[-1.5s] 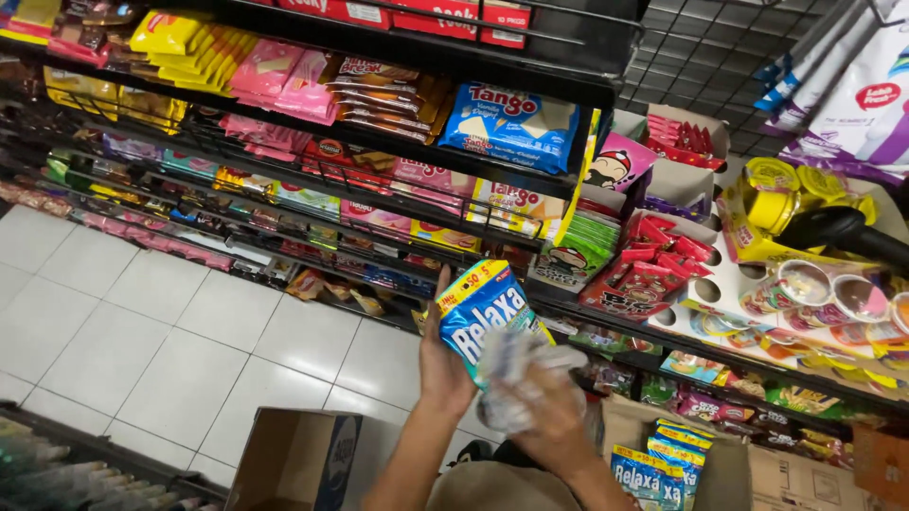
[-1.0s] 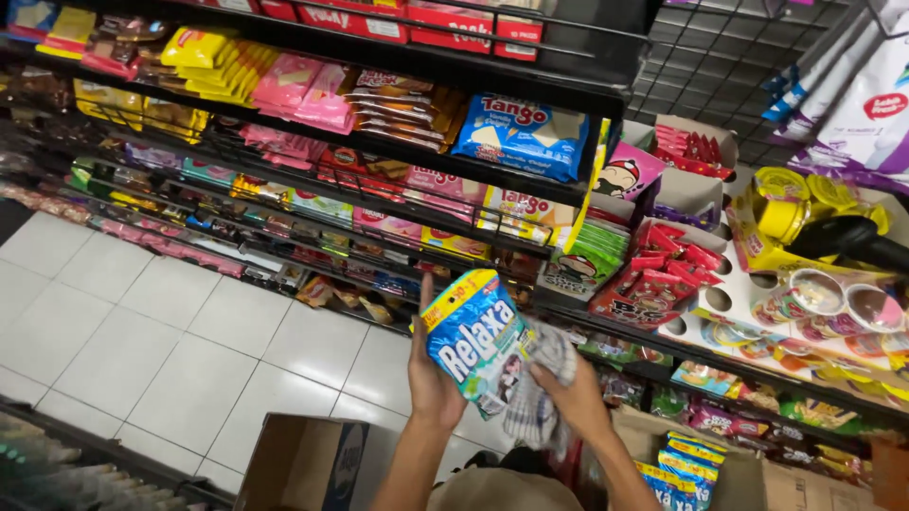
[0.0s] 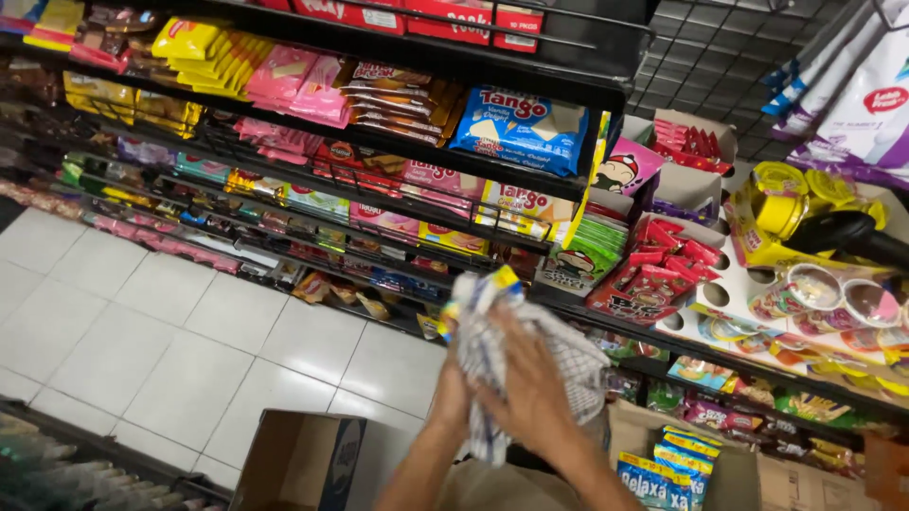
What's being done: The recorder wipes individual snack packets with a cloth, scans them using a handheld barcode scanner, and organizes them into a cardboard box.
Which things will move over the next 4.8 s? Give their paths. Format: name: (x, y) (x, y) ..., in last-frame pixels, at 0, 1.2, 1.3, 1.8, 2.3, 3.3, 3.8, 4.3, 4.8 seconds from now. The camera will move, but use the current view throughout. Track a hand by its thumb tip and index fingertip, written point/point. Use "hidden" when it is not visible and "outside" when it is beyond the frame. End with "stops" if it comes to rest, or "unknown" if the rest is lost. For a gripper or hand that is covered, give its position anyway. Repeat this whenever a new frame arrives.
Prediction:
blue and teal Relaxa candy packet: (480, 315) (491, 362) (502, 368) (472, 333) (570, 358) (668, 291) (678, 314) (663, 348) (658, 312)
white and blue checked cloth: (523, 361) (552, 363) (549, 357) (647, 362) (681, 249) stops
black handheld barcode scanner: (847, 236) (847, 236) (847, 236) (847, 236) (847, 236) (853, 421) (784, 391) (795, 404) (767, 439)
left hand: (447, 326)/(497, 321) (466, 340)/(514, 334) (461, 336)/(509, 327) (413, 303)/(461, 285) (518, 302)/(567, 298) (612, 238)/(653, 239) (623, 256)/(669, 262) (646, 362)/(652, 352) (672, 374)/(654, 322)
right hand: (470, 387)/(493, 322) (510, 361)/(541, 307) (527, 354)/(541, 316) (664, 343)/(673, 319) (873, 288)/(904, 270) (823, 450)/(833, 422) (726, 389)/(760, 358) (722, 390)/(746, 379) (729, 458)/(732, 430)

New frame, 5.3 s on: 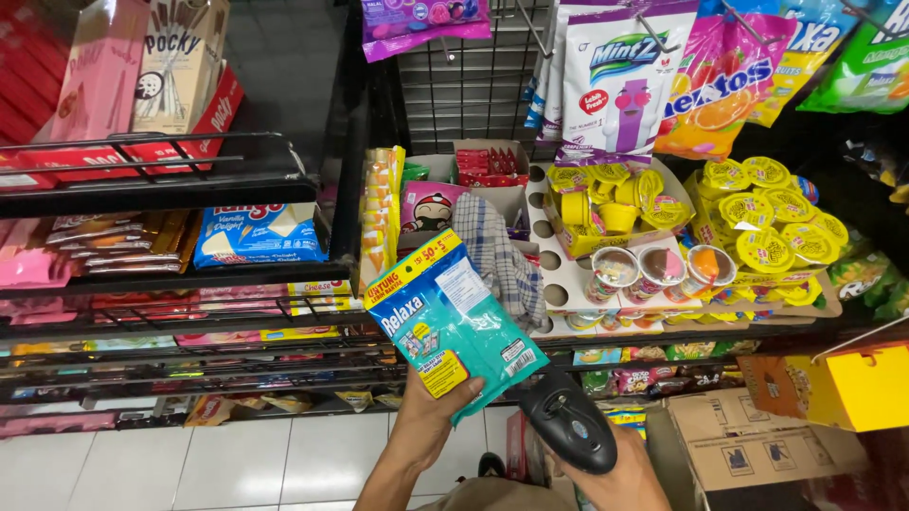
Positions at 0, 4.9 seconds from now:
blue and teal Relaxa candy packet: (454, 326) (519, 49)
black handheld barcode scanner: (568, 420) (663, 229)
left hand: (480, 383)/(457, 337) (404, 426)/(425, 440)
right hand: (559, 457)/(564, 414) (583, 222)/(588, 207)

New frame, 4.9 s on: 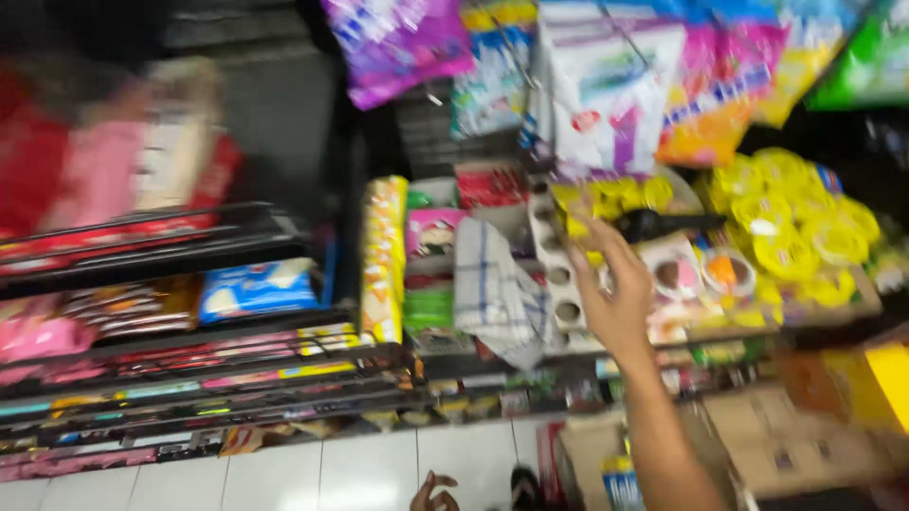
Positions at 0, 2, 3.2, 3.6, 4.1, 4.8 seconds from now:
blue and teal Relaxa candy packet: (622, 490) outside (450, 508) (505, 436) outside (432, 484)
white and blue checked cloth: (497, 291) (497, 291) (575, 319) (501, 500) (490, 461) (509, 507)
left hand: (431, 465)/(454, 477) outside (376, 503)/(422, 472) (471, 503)/(471, 464) outside/(436, 483) (353, 494)/(409, 456)
right hand: (576, 253)/(579, 237) outside (611, 415)/(629, 376) outside outside/(475, 502) outside

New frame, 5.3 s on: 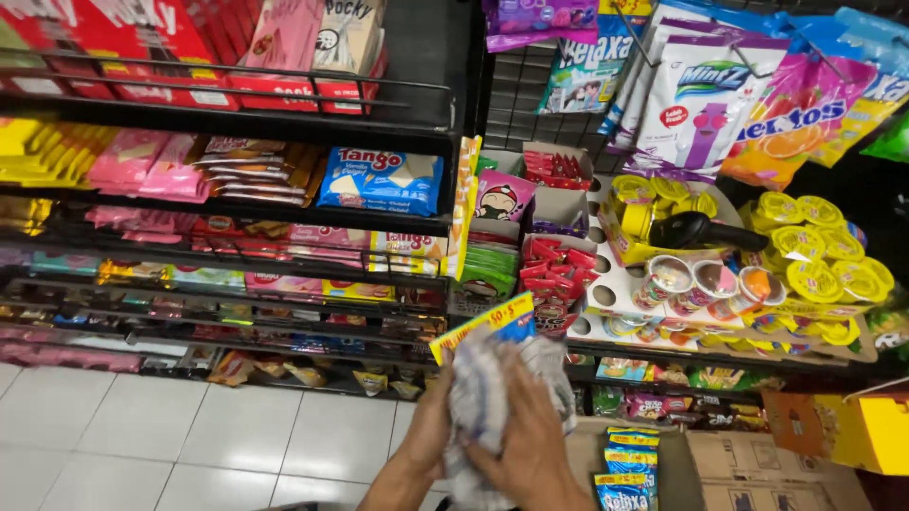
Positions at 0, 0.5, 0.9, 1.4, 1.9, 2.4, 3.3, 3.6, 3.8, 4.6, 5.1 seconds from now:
blue and teal Relaxa candy packet: (494, 348) (453, 398) (456, 391) (474, 393) (491, 391) (491, 372) (458, 430) (420, 390) (438, 382) (546, 334) (570, 325)
white and blue checked cloth: (500, 405) (542, 428) (492, 408) (539, 456) (540, 435) (506, 386) (489, 382) (512, 434) (593, 331) (615, 246) (615, 246)
black handheld barcode scanner: (702, 233) (702, 233) (702, 233) (702, 233) (702, 233) (702, 233) (702, 233) (702, 233) (702, 233) (785, 279) (646, 437)
left hand: (445, 356)/(493, 355) (386, 361)/(430, 340) (428, 383)/(477, 370) (402, 369)/(447, 349) (466, 367)/(490, 370) (468, 383)/(499, 373) (423, 395)/(462, 379) (366, 388)/(404, 361) (380, 368)/(418, 349) (491, 314)/(530, 301) (516, 299)/(552, 288)
right hand: (471, 433)/(501, 364) (543, 438)/(563, 393) (461, 417)/(504, 350) (541, 417)/(537, 382) (540, 478)/(519, 433) (485, 408)/(518, 345) (465, 397)/(499, 333) (499, 428)/(512, 388) (595, 300)/(603, 277) (767, 301)/(804, 278) (652, 474)/(652, 452)

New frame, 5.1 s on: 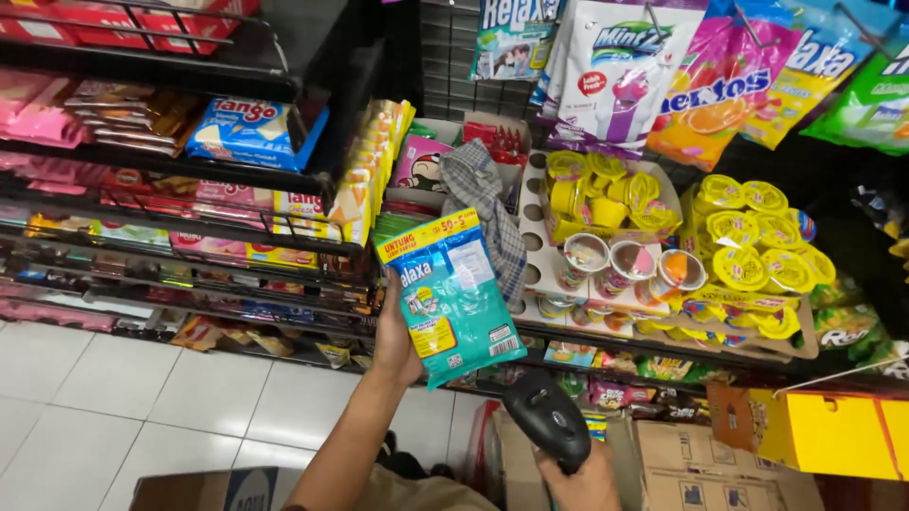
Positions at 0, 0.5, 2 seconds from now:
blue and teal Relaxa candy packet: (450, 299) (445, 311) (479, 331)
black handheld barcode scanner: (548, 417) (545, 418) (626, 211)
left hand: (390, 271)/(437, 260) (384, 284)/(428, 271) (506, 318)/(543, 325)
right hand: (543, 454)/(547, 433) (535, 448)/(538, 427) (593, 237)/(600, 198)

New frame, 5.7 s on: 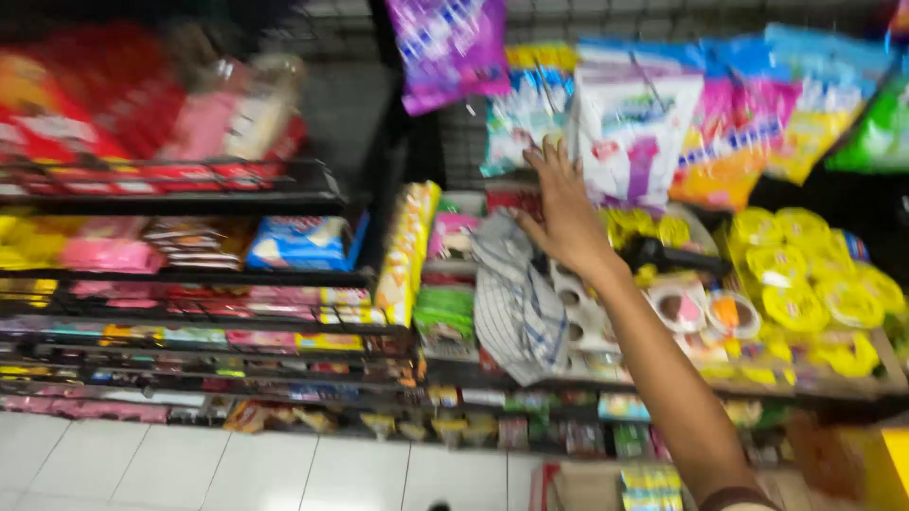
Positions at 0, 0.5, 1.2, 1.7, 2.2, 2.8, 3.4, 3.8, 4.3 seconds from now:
blue and teal Relaxa candy packet: (652, 498) (652, 498) outside outside (528, 467) (453, 485) (527, 470) (512, 490) (509, 482)
white and blue checked cloth: (517, 298) (517, 298) (517, 298) (517, 298) (517, 298) (535, 296) (517, 426) (521, 419) (608, 423)
right hand: (520, 218)/(534, 157) outside outside outside (541, 425)/(549, 393) (570, 267)/(577, 237) (515, 481)/(513, 425) (511, 465)/(514, 421) (608, 455)/(610, 428)

